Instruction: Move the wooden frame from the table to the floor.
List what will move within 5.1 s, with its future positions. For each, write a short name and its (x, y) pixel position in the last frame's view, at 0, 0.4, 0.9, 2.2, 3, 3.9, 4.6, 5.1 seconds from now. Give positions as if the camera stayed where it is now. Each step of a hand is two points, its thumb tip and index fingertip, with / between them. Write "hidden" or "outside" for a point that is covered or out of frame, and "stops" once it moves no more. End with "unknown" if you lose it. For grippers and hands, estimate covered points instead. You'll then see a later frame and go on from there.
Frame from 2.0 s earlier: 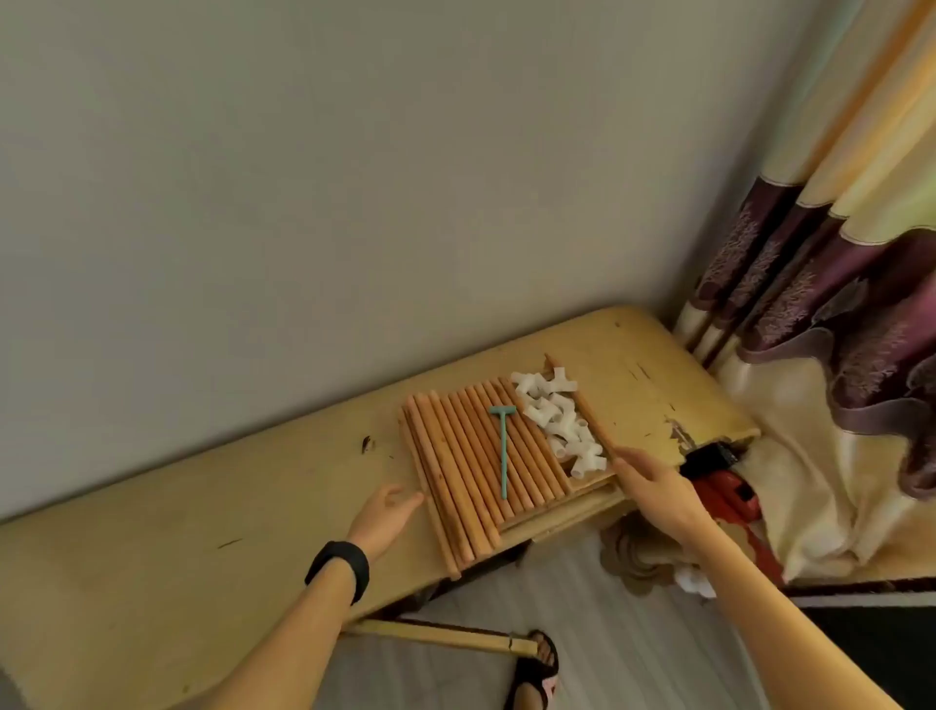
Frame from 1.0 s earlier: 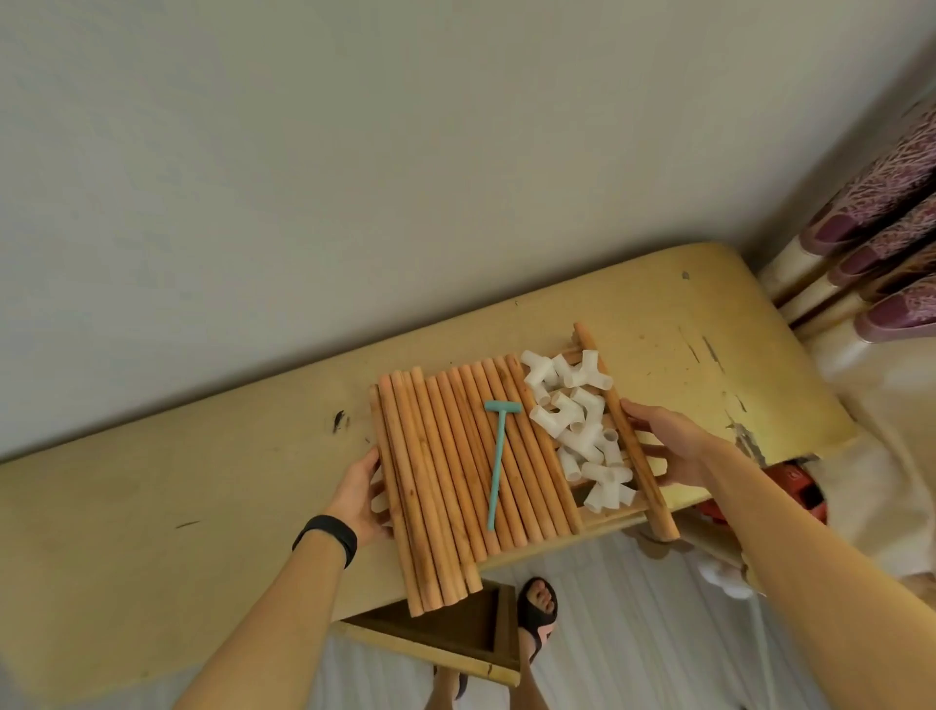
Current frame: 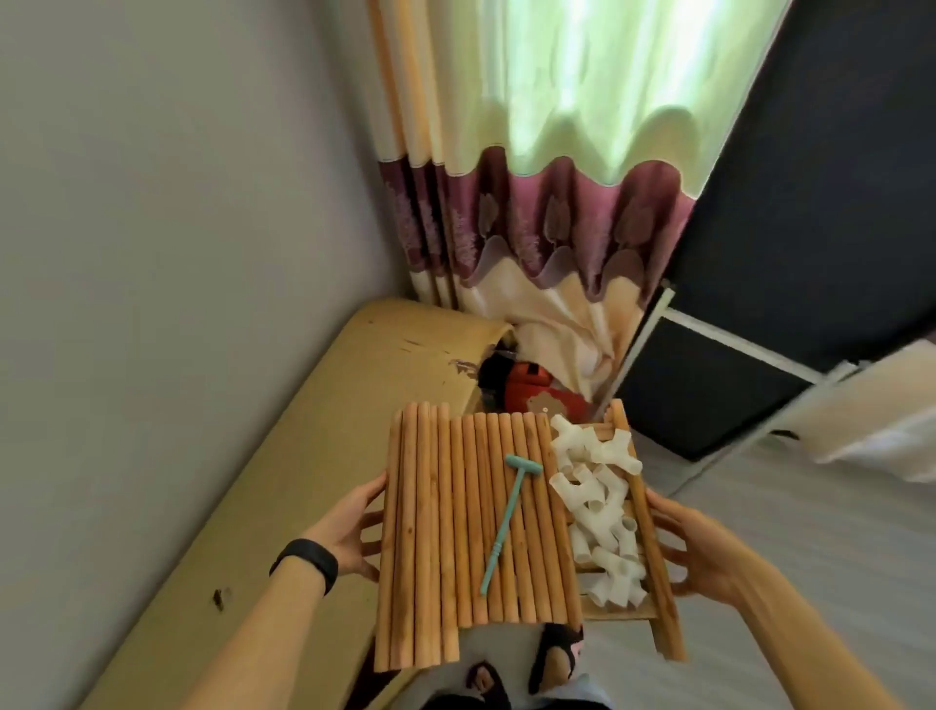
slatted wooden frame: (519, 533) (841, 669) outside outside outside outside outside outside
small teal mallet: (507, 515) (840, 641) outside outside outside outside outside outside
handful of white plastic connectors: (591, 502) outside outside outside outside outside outside outside
handful of white plastic connectors: (619, 578) outside outside outside outside outside outside outside
white plastic connector: (614, 452) outside outside outside outside outside outside outside
white plastic connector: (570, 441) outside outside outside outside outside outside outside
left hand: (396, 467)/(398, 485) (707, 503)/(711, 548) outside outside outside outside outside outside
right hand: (634, 493)/(626, 515) outside outside outside outside outside outside outside

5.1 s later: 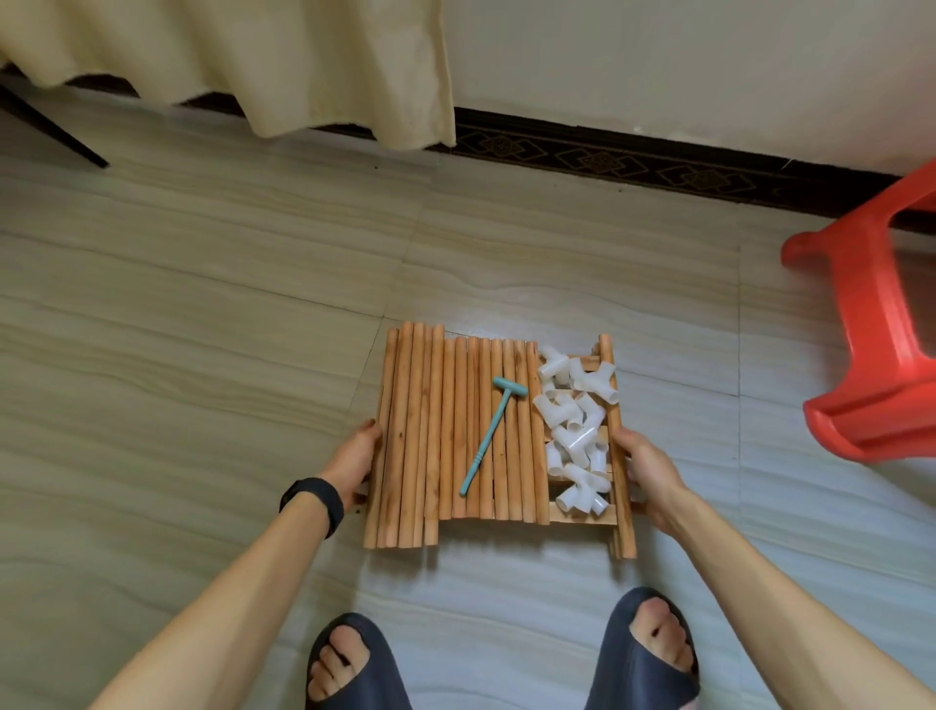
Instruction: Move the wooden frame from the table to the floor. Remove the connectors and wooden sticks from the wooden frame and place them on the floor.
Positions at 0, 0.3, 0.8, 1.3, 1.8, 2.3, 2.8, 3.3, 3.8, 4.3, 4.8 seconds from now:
slatted wooden frame: (500, 439) (501, 438) (502, 400) (505, 373) stops
small teal mallet: (491, 427) (493, 427) (493, 389) (496, 363) (495, 361) (494, 361) (517, 331) (729, 502) (749, 545) (782, 500) (782, 500)
handful of white plastic connectors: (567, 425) (568, 422) (568, 391) (567, 363) stops
handful of white plastic connectors: (584, 489) (584, 488) (580, 453) (581, 421) (580, 419) (575, 418) (575, 418) (575, 418) (575, 418) (575, 418) (573, 406)
white plastic connector: (595, 381) (595, 381) (595, 351) (593, 325) stops
white plastic connector: (556, 366) (556, 365) (558, 336) (558, 310) stops
left hand: (381, 421)/(388, 423) (389, 424)/(392, 418) (393, 383)/(397, 377) (398, 361)/(398, 353) (389, 396)/(383, 376) (422, 382)/(407, 343) (473, 403)/(471, 362) (499, 394)/(487, 358) (548, 445)/(554, 386) (576, 385)/(586, 333) (569, 373)/(579, 340)
right hand: (614, 426)/(592, 435) (619, 423)/(599, 422) (615, 389)/(600, 382) (613, 363)/(603, 363) (615, 403)/(605, 382) (564, 371)/(577, 341) (508, 369)/(507, 360) (728, 533)/(738, 518) (720, 554)/(744, 551) (564, 427)/(597, 357) (575, 407)/(593, 380)

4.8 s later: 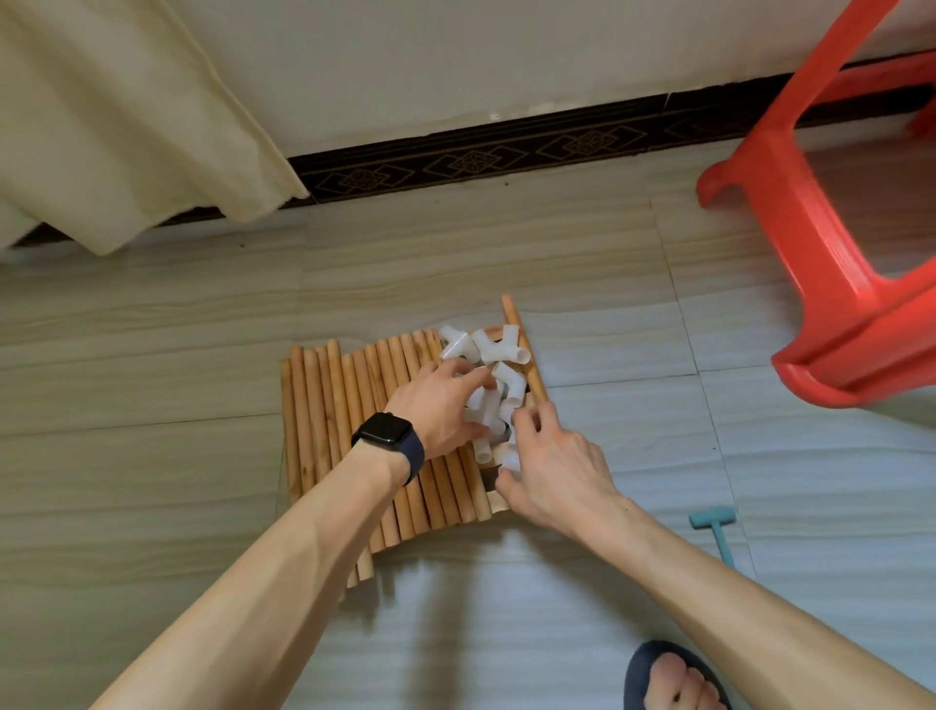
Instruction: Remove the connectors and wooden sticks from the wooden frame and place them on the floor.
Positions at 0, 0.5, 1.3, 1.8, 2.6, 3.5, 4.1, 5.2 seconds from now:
handful of white plastic connectors: (484, 404) (483, 404) (653, 436) (633, 422) (644, 426) (644, 426) (644, 426) hidden
handful of white plastic connectors: (509, 457) (511, 460) (694, 433) (688, 430) (685, 444) (685, 444) (685, 444) hidden
white plastic connector: hidden hidden (508, 380) (508, 380) (508, 380) (675, 403) (733, 379) (618, 324)
pair of white plastic connectors: hidden hidden (485, 414) (485, 414) (488, 412) (498, 405) (596, 360) hidden
left hand: (489, 424)/(491, 379) (490, 427)/(492, 380) (647, 452)/(637, 418) (619, 432)/(630, 383) (489, 446)/(483, 418) (532, 423)/(483, 367) (634, 384)/(587, 327) (473, 340)/(470, 306)
right hand: (504, 466)/(518, 423) (503, 462)/(504, 433) (685, 432)/(694, 406) (684, 453)/(702, 398) (502, 414)/(475, 353) (679, 426)/(681, 379) (738, 389)/(759, 348) (620, 369)/(602, 343)

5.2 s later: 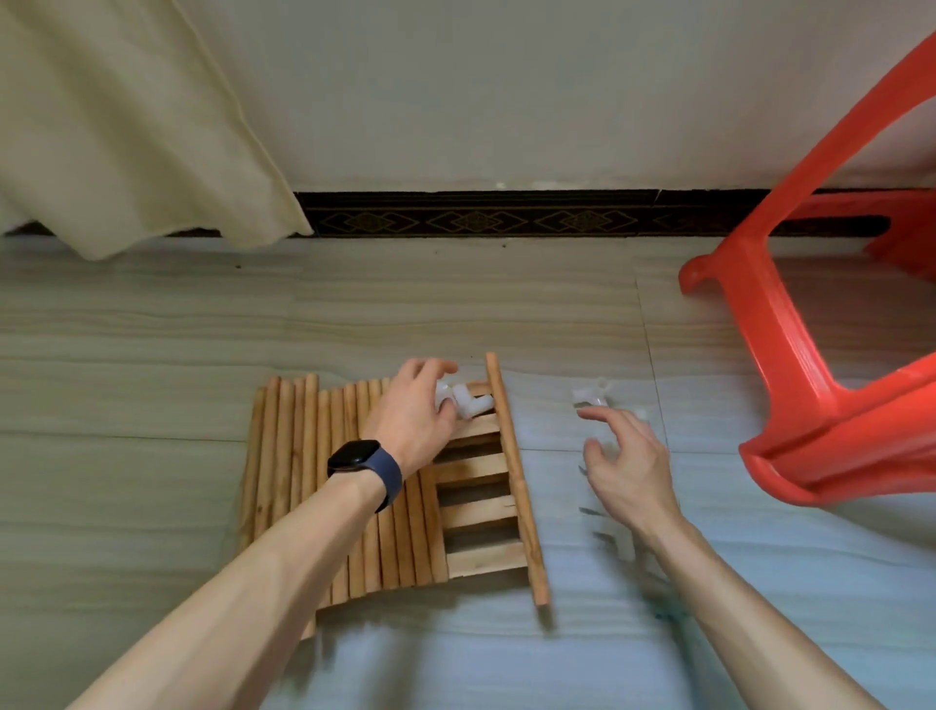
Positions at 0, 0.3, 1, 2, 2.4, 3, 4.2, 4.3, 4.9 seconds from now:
white plastic connector: (471, 403) (471, 402) (504, 403) (583, 461) (648, 446) (626, 417) hidden hidden hidden
white plastic connector: (443, 392) (439, 400) (443, 412) (449, 398) (527, 399) (582, 416) hidden hidden hidden
bunch of three wooden sticks: hidden hidden hidden hidden hidden (408, 483) (424, 478) (425, 478) (436, 475)
left hand: (451, 395)/(453, 360) (440, 422)/(425, 354) (436, 405)/(449, 377) (451, 395)/(437, 372) (532, 403)/(516, 371) (588, 441)/(562, 391) (272, 494)/(244, 467) (274, 495)/(249, 472) (286, 491)/(268, 475)
right hand: (592, 441)/(577, 413) (472, 406)/(476, 360) (512, 411)/(518, 388) (584, 474)/(600, 460) (665, 449)/(675, 443) (643, 408)/(627, 394) (389, 476)/(419, 450) (387, 468)/(416, 453) (402, 466)/(421, 446)

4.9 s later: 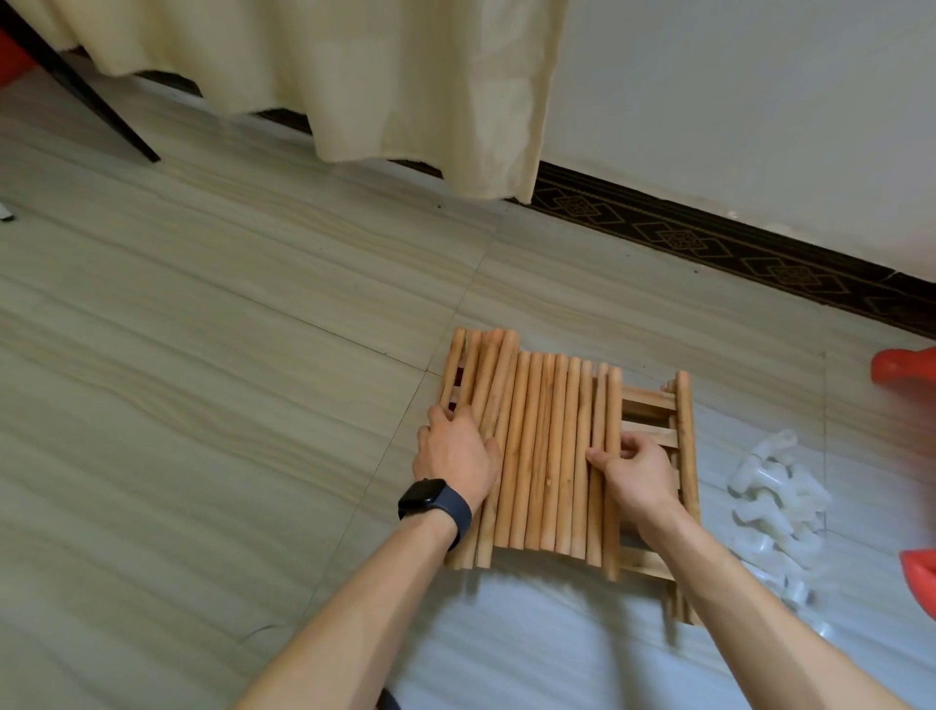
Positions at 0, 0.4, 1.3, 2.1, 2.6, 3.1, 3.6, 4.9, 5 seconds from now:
pair of long wooden sticks: (468, 439) (472, 439) (484, 456) (286, 488) (292, 470) (290, 453) (268, 468) stops
bunch of three wooden sticks: (598, 467) (595, 472) (624, 483) (424, 492) (332, 478) (318, 480) (304, 470) (326, 469) (326, 469)
pair of long wooden sticks: hidden hidden hidden (477, 432) (477, 432) (477, 432) (477, 432) (484, 455) (486, 455)
left hand: (486, 432)/(464, 411) (483, 426)/(458, 399) (525, 437)/(497, 401) (320, 462)/(312, 430) (302, 446)/(286, 411) (312, 471)/(288, 430) (308, 495)/(286, 440) (514, 444)/(492, 408) (514, 444)/(494, 408)
right hand: (589, 448)/(603, 436) (577, 458)/(602, 443) (609, 468)/(618, 451) (405, 475)/(414, 455) (340, 464)/(351, 448) (323, 522)/(321, 466) (317, 501)/(322, 440) (577, 455)/(601, 451) (579, 455)/(602, 451)

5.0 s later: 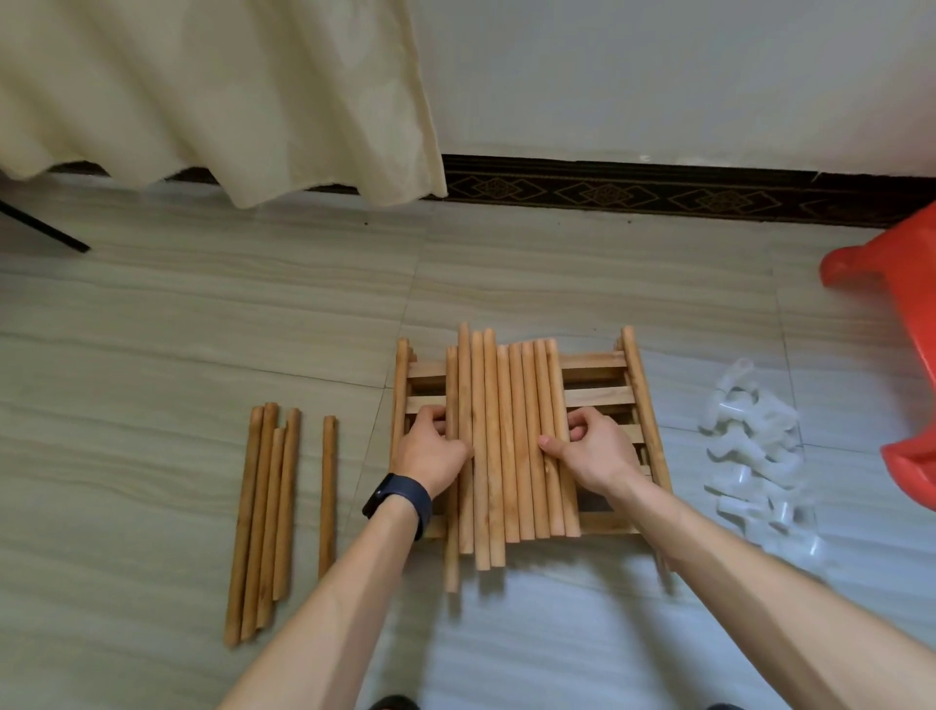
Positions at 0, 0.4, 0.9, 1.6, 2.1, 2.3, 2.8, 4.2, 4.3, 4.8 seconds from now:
pair of long wooden sticks: (458, 454) (462, 455) (285, 471) (214, 538) (222, 527) (214, 525) (206, 535) stops
pair of short wooden sticks: (556, 439) (559, 437) (532, 420) (341, 504) (330, 508) (305, 518) stops
pair of long wooden sticks: (487, 448) (487, 448) (487, 448) (487, 448) (487, 448) (487, 448) (487, 448) (482, 449) (453, 446) (167, 549)
pair of short wooden sticks: (528, 441) (528, 441) (528, 441) (528, 441) (528, 441) (528, 441) (528, 441) (541, 441) (548, 429) (319, 507)
left hand: (473, 438)/(450, 408) (483, 434)/(458, 404) (296, 470)/(280, 420) (228, 503)/(219, 483) (261, 501)/(219, 477) (282, 495)/(239, 462) (311, 479)/(270, 435) (493, 445)/(474, 416) (467, 445)/(449, 410) (178, 546)/(161, 528)
right hand: (537, 434)/(560, 424) (546, 432)/(564, 420) (515, 422)/(519, 401) (326, 502)/(337, 497) (292, 546)/(326, 488) (294, 562)/(301, 493) (346, 497)/(331, 469) (524, 452)/(544, 439) (532, 443)/(551, 425) (300, 526)/(319, 506)

